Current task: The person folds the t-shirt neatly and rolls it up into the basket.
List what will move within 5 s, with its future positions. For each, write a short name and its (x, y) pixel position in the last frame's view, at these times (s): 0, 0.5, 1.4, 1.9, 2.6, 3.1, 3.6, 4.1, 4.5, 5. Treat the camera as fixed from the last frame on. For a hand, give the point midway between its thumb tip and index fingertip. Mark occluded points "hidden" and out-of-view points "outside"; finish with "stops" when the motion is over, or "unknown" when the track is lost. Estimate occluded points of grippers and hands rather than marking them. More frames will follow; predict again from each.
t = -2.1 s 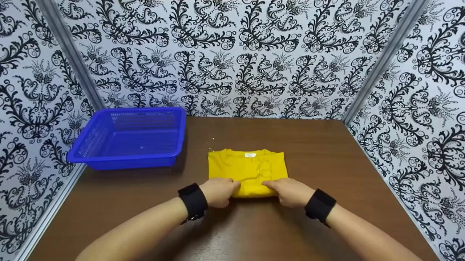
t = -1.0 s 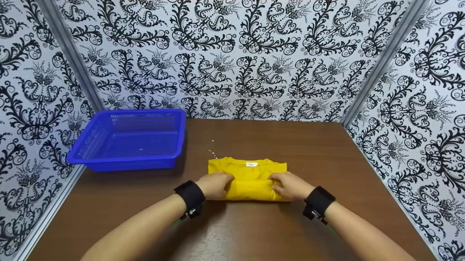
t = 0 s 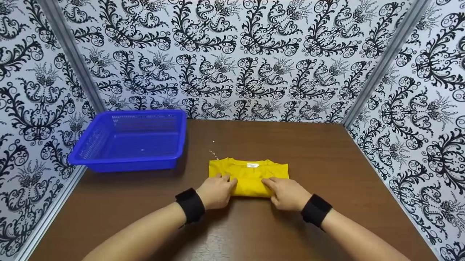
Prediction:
yellow t-shirt: (249, 178) (249, 178) (252, 191) (251, 191) (251, 188) (250, 185) (250, 183) (252, 187) (252, 191) (253, 185)

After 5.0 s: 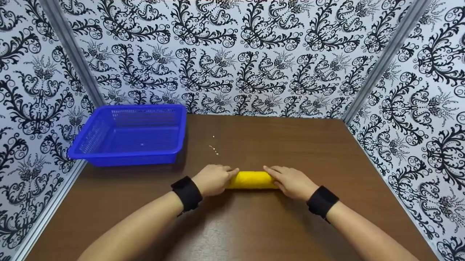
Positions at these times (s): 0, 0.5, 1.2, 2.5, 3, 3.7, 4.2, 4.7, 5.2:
yellow t-shirt: (253, 180) (253, 180) (254, 182) (245, 159) (228, 143) (203, 128) (188, 121) (171, 118) (155, 118)
left hand: (235, 178) (233, 180) (227, 184) (212, 158) (196, 144) (171, 131) (156, 124) (142, 119) (125, 118)

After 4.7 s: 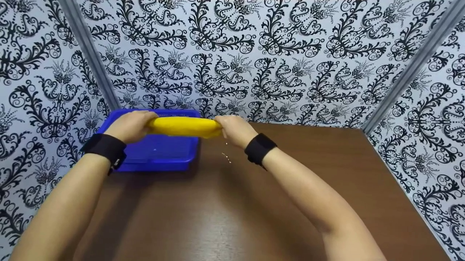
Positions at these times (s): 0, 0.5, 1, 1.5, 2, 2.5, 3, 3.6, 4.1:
yellow t-shirt: (185, 127) (169, 126) (157, 130) (152, 135) (152, 143) (152, 148) (150, 150) (157, 151) (157, 151)
left hand: (156, 126) (140, 125) (129, 129) (123, 138) (123, 146) (120, 148) (119, 156) (135, 142) (151, 127)
right hand: (220, 127) (204, 126) (190, 129) (181, 136) (182, 145) (184, 148) (183, 154) (179, 143) (202, 128)

